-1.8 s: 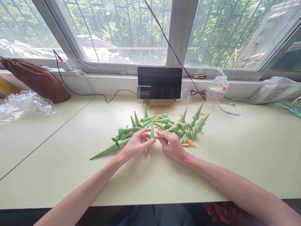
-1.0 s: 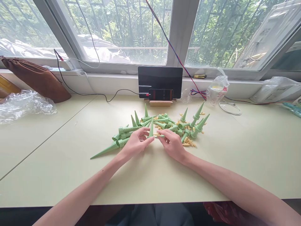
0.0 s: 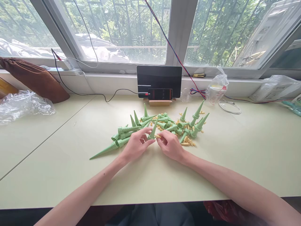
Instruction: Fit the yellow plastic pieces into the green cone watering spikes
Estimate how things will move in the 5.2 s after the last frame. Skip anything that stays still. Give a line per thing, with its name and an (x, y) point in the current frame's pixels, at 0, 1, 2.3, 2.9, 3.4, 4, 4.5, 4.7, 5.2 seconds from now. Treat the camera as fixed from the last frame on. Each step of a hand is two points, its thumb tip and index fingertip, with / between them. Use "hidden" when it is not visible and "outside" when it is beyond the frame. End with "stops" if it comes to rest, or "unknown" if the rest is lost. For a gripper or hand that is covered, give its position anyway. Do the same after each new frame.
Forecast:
right hand: (158, 139)/(157, 140) (158, 137)/(157, 137) (158, 138)/(154, 134) (159, 138)/(157, 141) (160, 136)/(161, 144) (160, 135)/(160, 139) (160, 135)/(159, 134) stops

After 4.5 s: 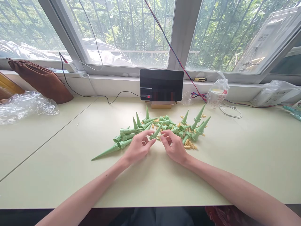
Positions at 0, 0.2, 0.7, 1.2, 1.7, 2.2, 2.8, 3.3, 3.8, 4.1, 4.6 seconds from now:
right hand: (162, 137)/(161, 136) (160, 138)/(160, 135) (160, 138)/(160, 134) (161, 138)/(160, 134) (161, 138)/(159, 138) (162, 138)/(160, 143) (160, 138)/(158, 139) (159, 140)/(157, 136) (160, 140)/(157, 137) (160, 140)/(157, 139) (161, 140)/(158, 142)

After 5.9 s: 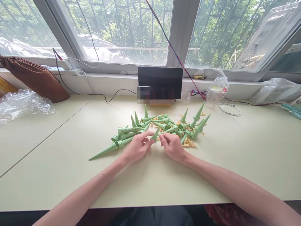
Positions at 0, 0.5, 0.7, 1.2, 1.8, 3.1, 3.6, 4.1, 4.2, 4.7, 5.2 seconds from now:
right hand: (160, 137)/(163, 145) (159, 139)/(160, 146) (159, 139)/(159, 144) (160, 138)/(159, 142) (159, 140)/(158, 139) (158, 141)/(163, 145) stops

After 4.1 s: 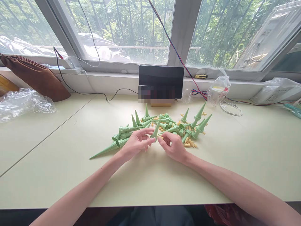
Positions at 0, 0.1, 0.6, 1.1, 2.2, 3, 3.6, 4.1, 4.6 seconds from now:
green cone watering spike: (156, 132) (156, 132) (156, 131) (156, 133) (155, 135) (153, 141) (155, 140) (156, 135) (152, 136)
left hand: (156, 139)/(157, 130) (156, 139)/(157, 130) (155, 137)/(157, 130) (156, 139)/(158, 131) (154, 132)/(153, 130) (157, 136)/(156, 134) (155, 138)/(156, 131) (150, 130)/(153, 135) (151, 129)/(151, 150)

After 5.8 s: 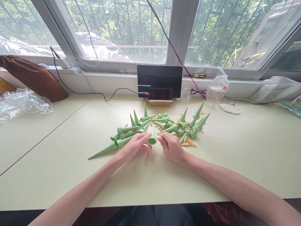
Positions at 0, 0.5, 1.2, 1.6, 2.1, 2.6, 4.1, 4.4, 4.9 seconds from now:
left hand: (152, 134)/(154, 144) (154, 137)/(157, 141) (154, 140)/(159, 136) (155, 138)/(158, 137) (153, 131)/(150, 142) (154, 133)/(152, 145) (155, 138)/(150, 141) (155, 139)/(150, 141) (155, 140)/(154, 140)

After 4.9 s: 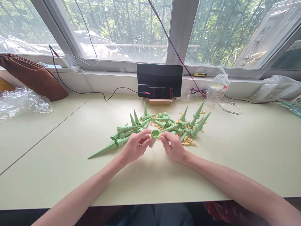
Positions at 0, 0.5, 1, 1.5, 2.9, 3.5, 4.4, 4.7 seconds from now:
left hand: (155, 139)/(154, 139) (152, 140)/(157, 138) (153, 147)/(159, 133) (152, 141)/(157, 137) (155, 132)/(153, 140) (156, 138)/(153, 138) (156, 138)/(154, 136) (157, 138)/(155, 136)

